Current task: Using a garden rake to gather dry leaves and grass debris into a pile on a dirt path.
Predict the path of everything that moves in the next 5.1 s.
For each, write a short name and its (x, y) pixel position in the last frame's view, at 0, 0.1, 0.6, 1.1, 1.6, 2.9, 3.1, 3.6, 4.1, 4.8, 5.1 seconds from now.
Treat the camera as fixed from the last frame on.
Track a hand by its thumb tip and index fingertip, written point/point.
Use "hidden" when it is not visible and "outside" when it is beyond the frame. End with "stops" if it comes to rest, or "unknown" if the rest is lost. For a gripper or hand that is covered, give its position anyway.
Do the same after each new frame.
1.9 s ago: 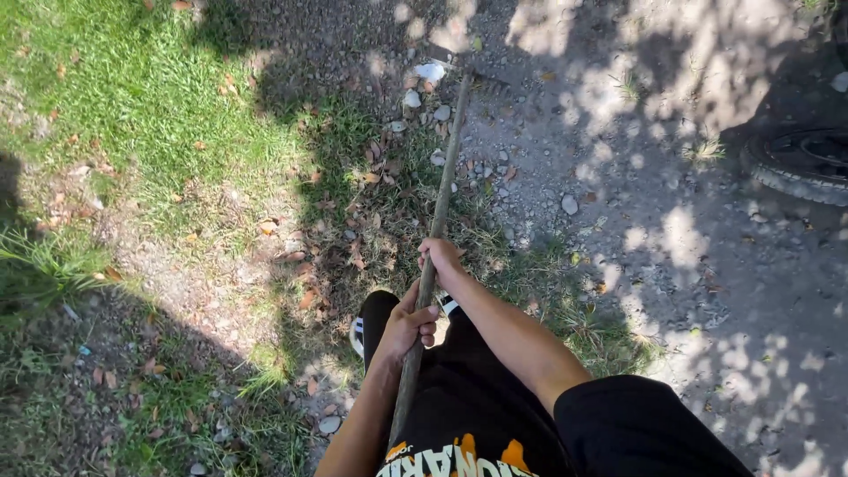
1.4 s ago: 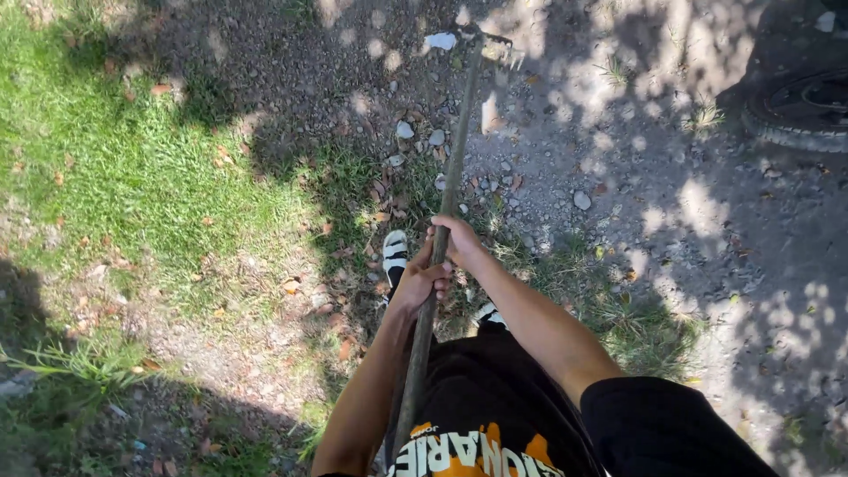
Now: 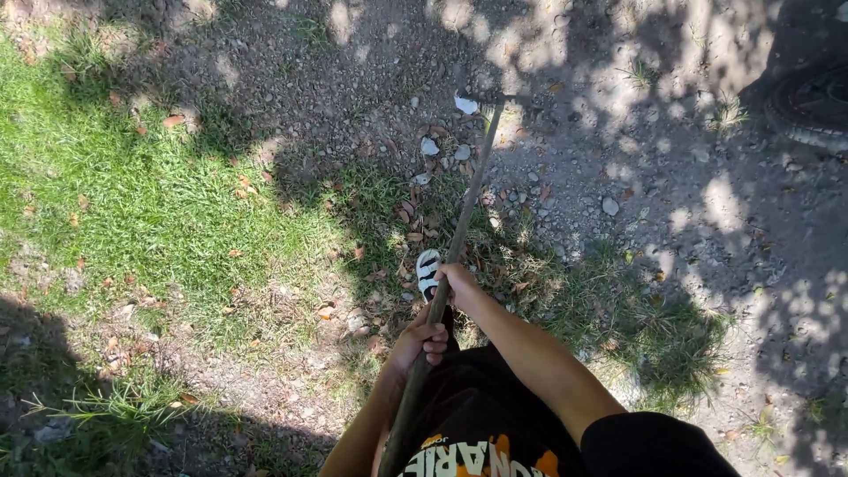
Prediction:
wooden-handled garden rake: (460, 238) (465, 236) (509, 207) (489, 246) (483, 262) (536, 345) (520, 340) (536, 357) (550, 392) (531, 422) (530, 424)
white paper scrap: (465, 103) (477, 87) (555, 35) (514, 101) (477, 130) (477, 130) (477, 130) (476, 184) (515, 217) (490, 269) (490, 274)
left hand: (446, 327)/(440, 298) (450, 323)/(445, 292) (503, 250)/(496, 223) (477, 317)/(469, 290) (481, 331)/(473, 302) (556, 391)/(548, 369) (538, 378)/(533, 363) (552, 402)/(546, 385) (566, 450)/(558, 425) outside (544, 472)/(541, 462)
right hand: (432, 275)/(441, 276) (438, 269)/(446, 270) (497, 217)/(484, 232) (471, 267)/(469, 272) (462, 285)/(464, 282) (525, 363)/(521, 356) (511, 357)/(512, 336) (526, 387)/(523, 370) (535, 411)/(537, 410) (516, 441)/(520, 428) (516, 445)/(521, 438)

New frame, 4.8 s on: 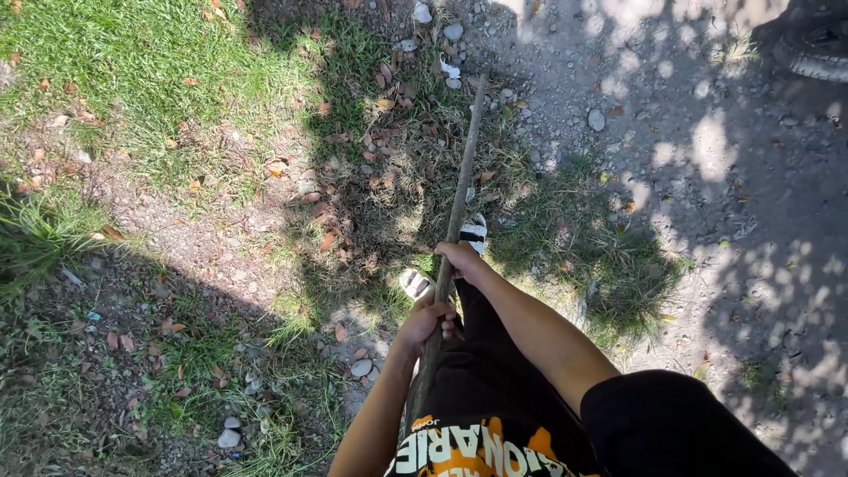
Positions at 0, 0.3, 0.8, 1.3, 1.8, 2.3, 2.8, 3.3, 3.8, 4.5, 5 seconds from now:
wooden-handled garden rake: (454, 228) (454, 236) (442, 256) (416, 171) (420, 178) (419, 177) (408, 229) (400, 213) (399, 262) (362, 216) (358, 179)
white paper scrap: (449, 69) (449, 79) (430, 86) (403, 32) outside (371, 0) (365, 71) (349, 45) (333, 113) (292, 48) (284, 5)
left hand: (454, 305)/(451, 286) (456, 277)/(456, 272) (438, 345)/(440, 321) (426, 216)/(421, 203) (432, 230)/(426, 217) (430, 229)/(431, 219) (426, 316)/(413, 300) (415, 280)/(411, 264) (419, 323)/(414, 311) (385, 283)/(380, 261) (371, 199)/(369, 188)
right hand: (435, 252)/(445, 253) (435, 260)/(443, 264) (421, 287)/(425, 292) (410, 198)/(418, 204) (422, 193)/(422, 205) (414, 206)/(419, 206) (399, 240)/(412, 243) (391, 244)/(401, 236) (397, 276)/(413, 267) (357, 235)/(365, 238) (358, 209)/(364, 200)

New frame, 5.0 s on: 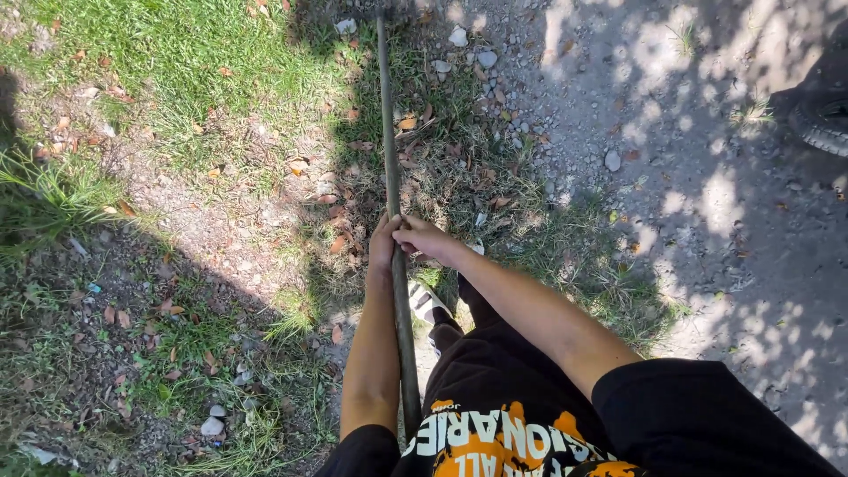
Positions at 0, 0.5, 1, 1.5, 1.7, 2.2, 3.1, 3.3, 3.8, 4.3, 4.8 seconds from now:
wooden-handled garden rake: (392, 199) (391, 259) (390, 300) (395, 243) (388, 183) (396, 168) (402, 232) (381, 216) (370, 252) (385, 276) (432, 282)
white paper scrap: (346, 27) (331, 87) (323, 154) (322, 55) (331, 41) (351, 8) (348, 76) (340, 77) (324, 78) (330, 114) (407, 124)
left hand: (401, 219)/(400, 208) (405, 314)/(394, 296) (414, 394)/(408, 391) (411, 318)/(410, 311) (404, 227)/(405, 219) (410, 189)/(410, 190) (416, 334)/(411, 311) (396, 263)/(392, 247) (386, 292)/(384, 279) (401, 365)/(394, 345) (433, 379)/(434, 361)
right hand: (392, 230)/(395, 220) (393, 283)/(393, 283) (386, 323)/(386, 324) (385, 279)/(388, 281) (395, 217)/(403, 214) (418, 224)/(419, 225) (387, 259)/(395, 264) (377, 237)/(382, 247) (401, 266)/(410, 267) (377, 296)/(381, 300) (415, 299)/(416, 302)

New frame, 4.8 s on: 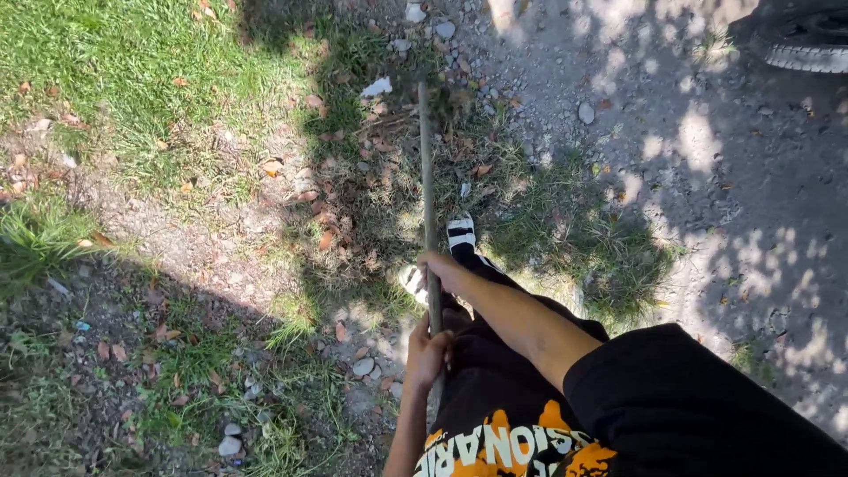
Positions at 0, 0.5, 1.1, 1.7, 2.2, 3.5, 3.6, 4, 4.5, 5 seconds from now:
wooden-handled garden rake: (431, 242) (454, 161) (422, 195) (332, 310) (314, 317) (379, 265) (372, 275) (363, 279) (356, 286) (351, 306)
white paper scrap: (376, 87) outside (401, 21) (331, 138) (334, 129) (334, 129) (334, 129) (334, 129) (334, 129) (316, 150)
pile of dry leaves and grass clippings: (400, 166) (425, 135) (422, 152) (359, 221) (324, 231) (355, 201) (346, 206) (350, 211) (358, 216) (347, 228)
left hand: (449, 335)/(447, 318) (460, 238)/(443, 221) (423, 266)/(411, 244) (325, 390)/(326, 368) (300, 424)/(308, 397) (363, 355)/(365, 335) (354, 377)/(355, 362) (350, 380)/(352, 357) (353, 358)/(349, 330) (352, 391)/(351, 365)
right hand: (417, 266)/(418, 269) (433, 188)/(436, 193) (401, 238)/(410, 233) (316, 333)/(328, 333) (311, 333)/(313, 337) (368, 280)/(370, 284) (363, 292)/(367, 298) (353, 294)/(357, 295) (345, 310)/(354, 306) (341, 344)/(344, 347)

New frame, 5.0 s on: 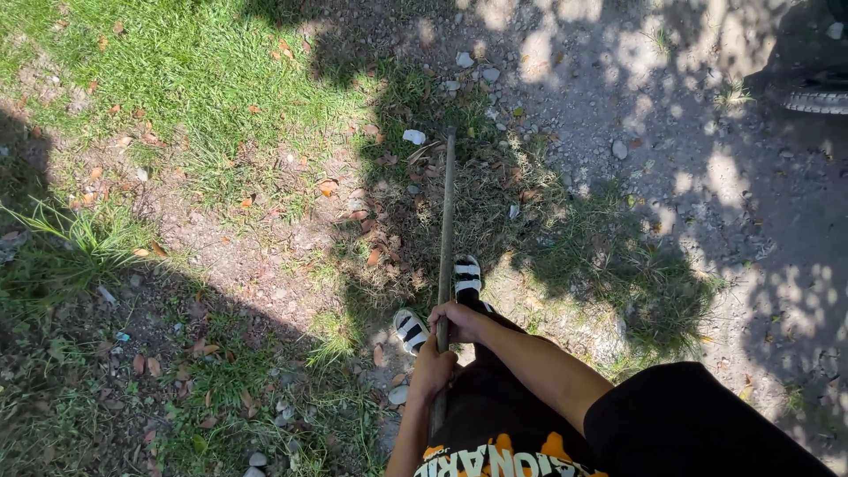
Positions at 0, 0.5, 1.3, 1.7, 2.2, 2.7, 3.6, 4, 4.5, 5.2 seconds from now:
wooden-handled garden rake: (444, 276) (436, 247) (412, 191) (428, 223) (442, 268) (443, 228) (414, 282) (419, 287) (439, 244) (465, 203)
white paper scrap: (413, 136) (413, 139) (413, 139) (413, 139) (413, 139) (413, 139) (405, 159) (414, 167) (426, 149) (419, 164)
pile of dry leaves and grass clippings: (450, 196) (448, 196) (448, 196) (448, 196) (460, 198) (460, 181) (439, 200) (436, 198) (459, 186) (463, 179)
left hand: (452, 352)/(443, 333) (443, 313)/(442, 302) (427, 263)/(424, 259) (439, 264)/(437, 264) (449, 304)/(452, 299) (452, 283)/(451, 276) (434, 321)/(436, 317) (444, 360)/(441, 348) (457, 285)/(452, 278) (483, 267)/(481, 255)
right hand: (429, 317)/(430, 321) (416, 274)/(420, 284) (392, 203)/(404, 211) (408, 235)/(411, 245) (422, 276)/(428, 287) (422, 248)/(425, 261) (408, 300)/(416, 297) (410, 316)/(412, 326) (426, 270)/(430, 275) (449, 235)/(453, 246)

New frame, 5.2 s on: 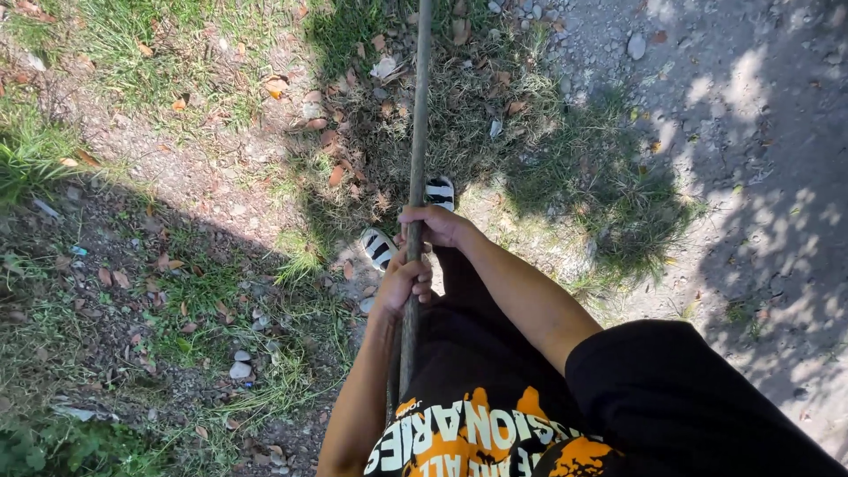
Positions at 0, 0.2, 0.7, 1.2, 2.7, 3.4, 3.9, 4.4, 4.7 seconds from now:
wooden-handled garden rake: (417, 179) (468, 136) (501, 129) (483, 213) (528, 210) (482, 216) (467, 138) (482, 190) (490, 236)
white paper scrap: (384, 68) (384, 68) (384, 68) (384, 68) (384, 68) (422, 72) (401, 67) (401, 67) hidden
pile of dry leaves and grass clippings: (427, 117) (427, 117) (427, 117) (438, 128) (469, 134) (486, 98) (459, 98) (449, 123) (455, 142)
left hand: (431, 266)/(430, 249) (471, 204)/(469, 195) (499, 180)/(501, 176) (482, 265)/(485, 255) (534, 282)/(525, 254) (532, 332)/(517, 304) (479, 185)/(483, 181) (522, 270)/(520, 271) (551, 351)/(542, 342)
right hand: (397, 217)/(402, 228) (440, 154)/(441, 169) (475, 148)/(480, 151) (461, 237)/(466, 234) (505, 244)/(511, 243) (485, 307)/(484, 297) (460, 188)/(464, 161) (463, 210)/(469, 214) (473, 267)/(480, 263)

